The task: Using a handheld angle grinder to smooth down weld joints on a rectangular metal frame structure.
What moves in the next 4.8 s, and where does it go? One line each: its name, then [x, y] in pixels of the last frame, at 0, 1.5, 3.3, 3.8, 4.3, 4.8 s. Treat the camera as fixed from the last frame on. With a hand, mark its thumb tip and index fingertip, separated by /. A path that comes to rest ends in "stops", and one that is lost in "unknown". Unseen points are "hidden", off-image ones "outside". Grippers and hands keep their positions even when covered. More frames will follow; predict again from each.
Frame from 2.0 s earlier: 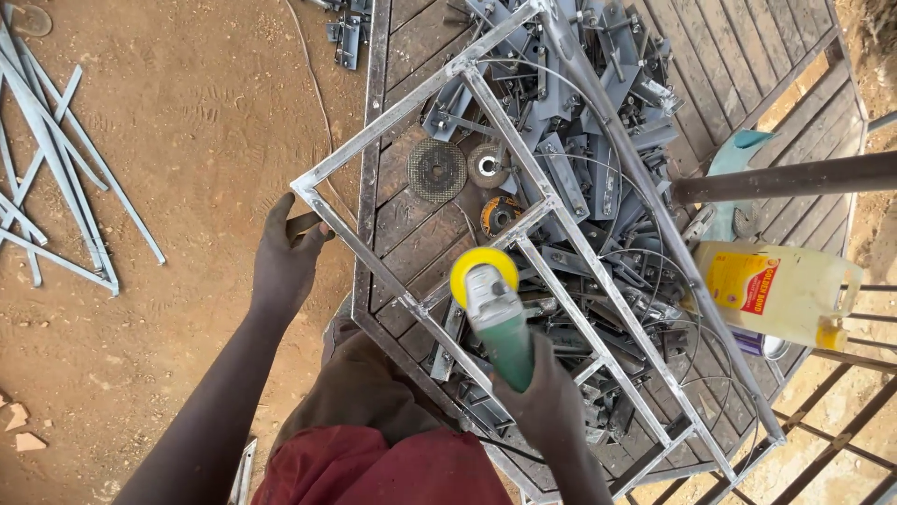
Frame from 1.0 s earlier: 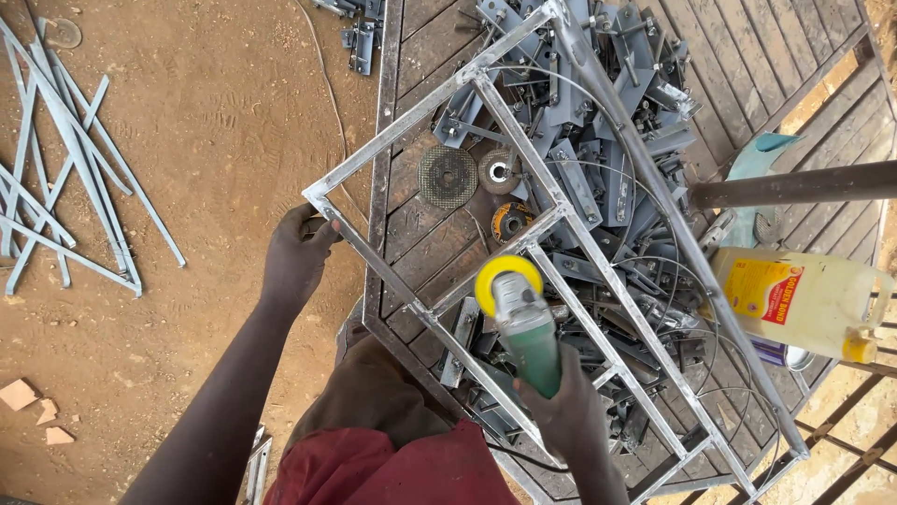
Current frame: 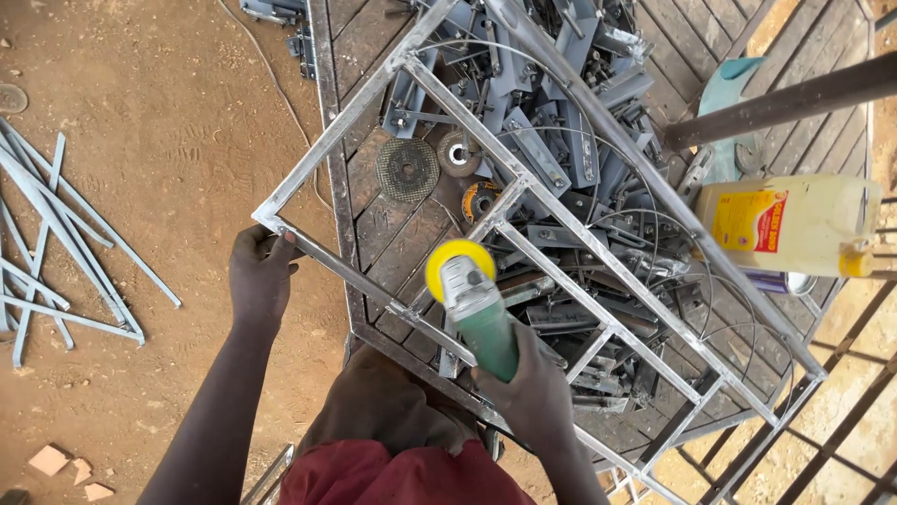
green angle grinder with yellow disc: [482, 324] [506, 457] hidden hidden outside [677, 312]
large welded rectangular metal frame: [563, 274] [611, 324] [625, 347] [609, 309] [586, 297] [592, 290]
left hand: [287, 232]/[277, 228] [243, 379]/[251, 383] [491, 390]/[484, 389] [491, 359]/[487, 350] [451, 362]/[452, 354] [610, 328]/[600, 307]
right hand: [475, 371]/[506, 336] [479, 490]/[505, 480] unknown

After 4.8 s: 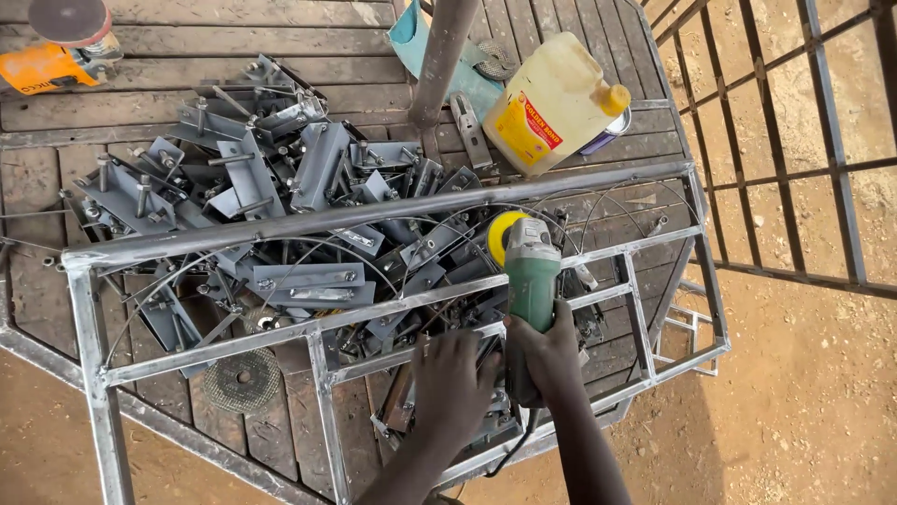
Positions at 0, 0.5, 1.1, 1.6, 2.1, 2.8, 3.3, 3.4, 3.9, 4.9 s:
green angle grinder with yellow disc: [530, 292] [516, 267] [514, 257] [468, 253] [280, 263] [238, 258] [579, 213] [608, 232] [716, 265] [741, 223]
large welded rectangular metal frame: [469, 320] [455, 314] [448, 314] [427, 315] [419, 325] [428, 328] [451, 316] [451, 316] [486, 316] [539, 289]
left hand: [496, 355]/[478, 341] [400, 296]/[378, 271] [398, 293]/[379, 274] [275, 314]/[250, 295] [108, 387]/[149, 397] [113, 401]/[145, 409] [234, 372]/[220, 366] [315, 366]/[308, 364] [553, 339]/[544, 324] [578, 191]/[574, 173]
right hand: [510, 319]/[531, 306] [484, 288]/[517, 287] [497, 282]/[515, 278] [449, 287]/[479, 278] [282, 314]/[317, 278] [246, 309]/[283, 274] [555, 234]/[575, 231] [587, 250]/[601, 247] [710, 284]/[703, 272] [724, 228]/[732, 234]

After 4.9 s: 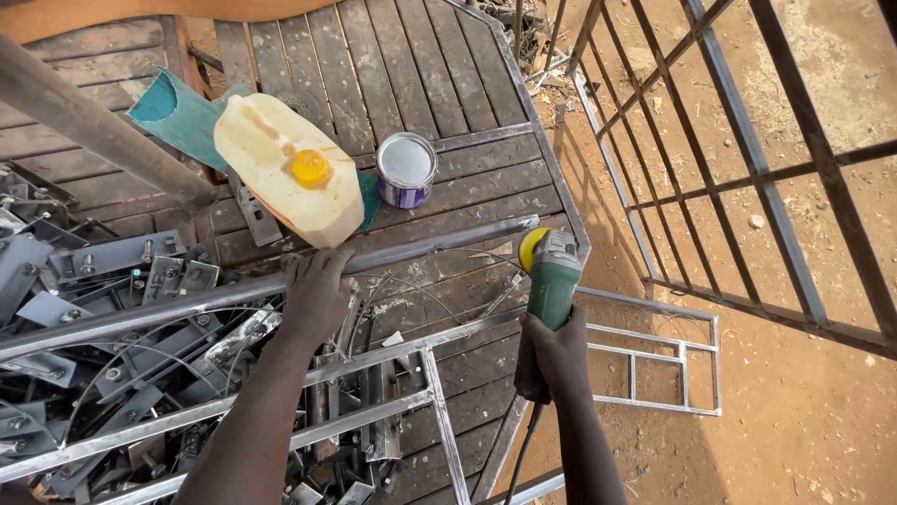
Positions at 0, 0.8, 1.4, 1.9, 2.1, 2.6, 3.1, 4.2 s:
green angle grinder with yellow disc: [551, 300] [599, 491] outside outside outside outside outside outside
large welded rectangular metal frame: [266, 421] [228, 444] outside outside outside outside outside outside
left hand: [351, 275]/[351, 252] outside unknown
right hand: [517, 314]/[551, 312] outside/[570, 493] outside outside outside outside outside outside

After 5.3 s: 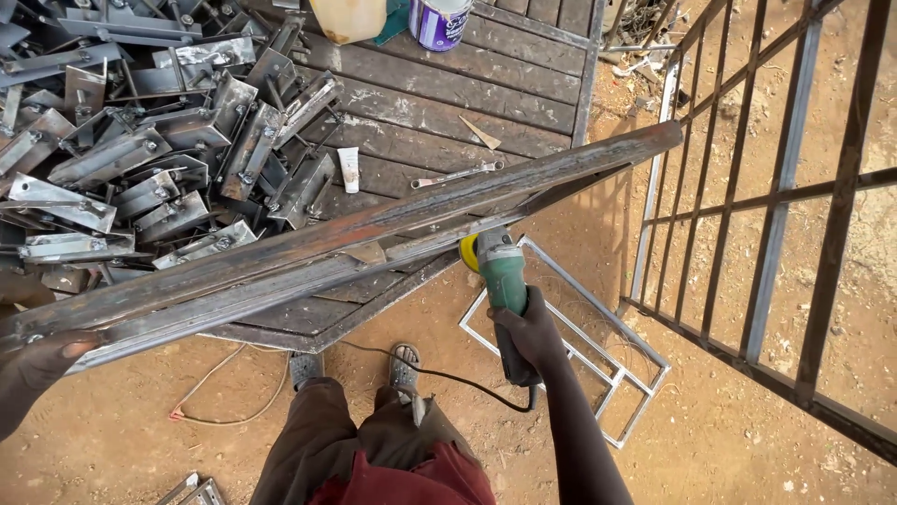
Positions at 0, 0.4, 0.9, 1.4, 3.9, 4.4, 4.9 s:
green angle grinder with yellow disc: [506, 292] [508, 290] [499, 300] [525, 318] hidden hidden [447, 445]
large welded rectangular metal frame: [210, 295] [215, 294] [212, 275] [203, 296] outside [132, 236] [113, 204]
left hand: [91, 338]/[54, 313] [110, 330]/[140, 315] [147, 224]/[97, 238] [149, 245]/[69, 259] outside outside/[14, 391] [1, 322]/[23, 342]
right hand: [492, 313]/[510, 300] [494, 316]/[512, 304] [477, 316]/[494, 315] [504, 341]/[513, 320] unknown

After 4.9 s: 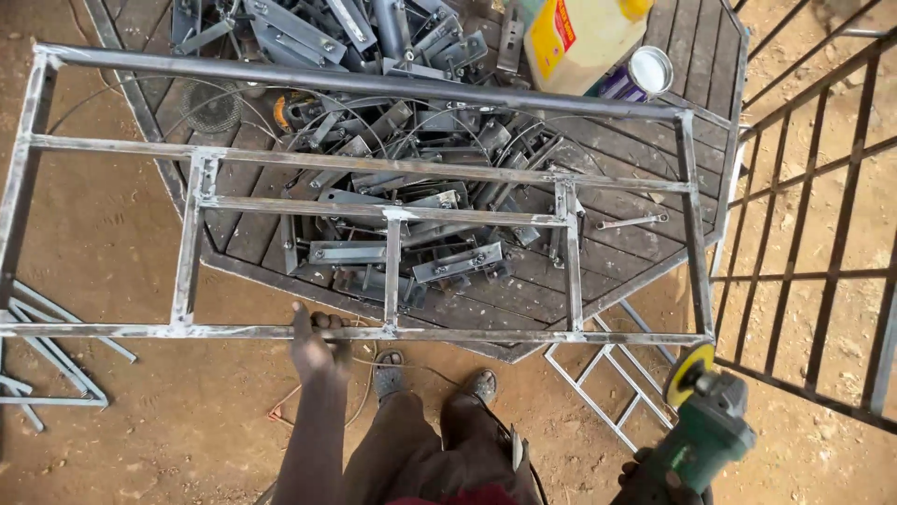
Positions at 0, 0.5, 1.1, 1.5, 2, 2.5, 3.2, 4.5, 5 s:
green angle grinder with yellow disc: [698, 442] [571, 306] [523, 277] [580, 283] [453, 261] [469, 257] [441, 246] [395, 241] [217, 224]
large welded rectangular metal frame: [392, 210] [395, 211] [395, 213] [398, 211] [395, 210] [385, 209] [362, 195] [338, 195] [343, 203]
left hand: [295, 299]/[311, 318] [307, 302]/[330, 314] [294, 309]/[301, 314] [299, 315]/[311, 316] [284, 312]/[288, 311] [245, 312]/[250, 309] [175, 260]/[176, 267] [191, 308]/[193, 302] [182, 328]/[187, 325]
right hand: [665, 460]/[662, 435] [553, 330]/[569, 312] [508, 305]/[534, 294] [551, 296]/[577, 299] [437, 292]/[461, 280] [444, 283]/[478, 278] [411, 275]/[443, 274] [356, 255]/[393, 268] [190, 260]/[244, 244]

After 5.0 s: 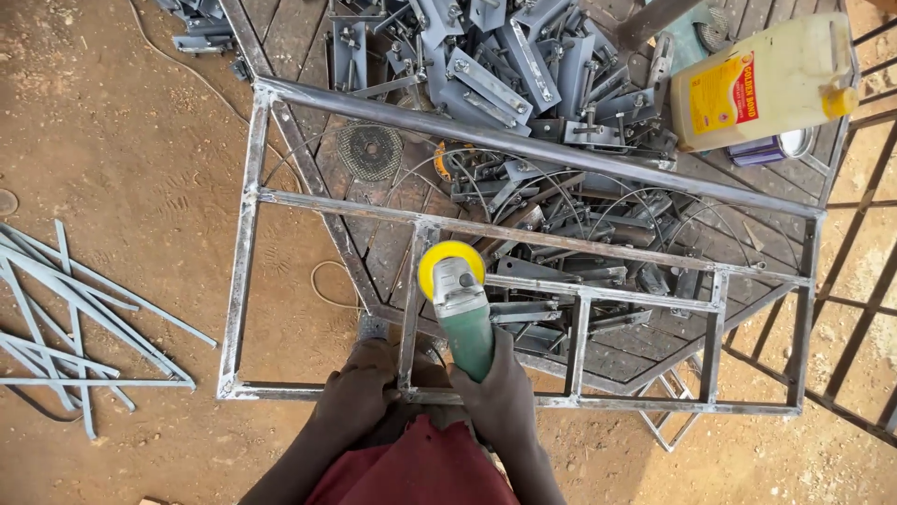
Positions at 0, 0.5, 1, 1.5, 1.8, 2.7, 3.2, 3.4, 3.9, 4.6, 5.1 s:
green angle grinder with yellow disc: [465, 327] [463, 301] [470, 284] [464, 314] [478, 294] [471, 335] [476, 362] [474, 360] [582, 281] [519, 280] [512, 290]
large welded rectangular metal frame: [533, 278] [538, 275] [525, 279] [517, 284] [517, 281] [511, 299] [507, 297] [506, 298] [518, 291] [518, 274] [507, 277]
left hand: [399, 397]/[394, 389] [399, 388]/[394, 387] [376, 364]/[375, 357] [289, 381]/[323, 378] [281, 378]/[327, 382] [265, 380]/[303, 401] [268, 374]/[303, 407] [269, 376]/[303, 410] [299, 366]/[317, 374] [332, 366]/[335, 388] [327, 362]/[335, 379]
right hand: [458, 370]/[488, 345] [446, 344]/[480, 319] [463, 326]/[492, 286] [467, 358]/[485, 319] [473, 338]/[496, 303] [482, 380]/[493, 337] [494, 402]/[501, 364] [491, 400]/[497, 352] [552, 304]/[589, 296] [500, 305]/[528, 298] [492, 313]/[524, 305]

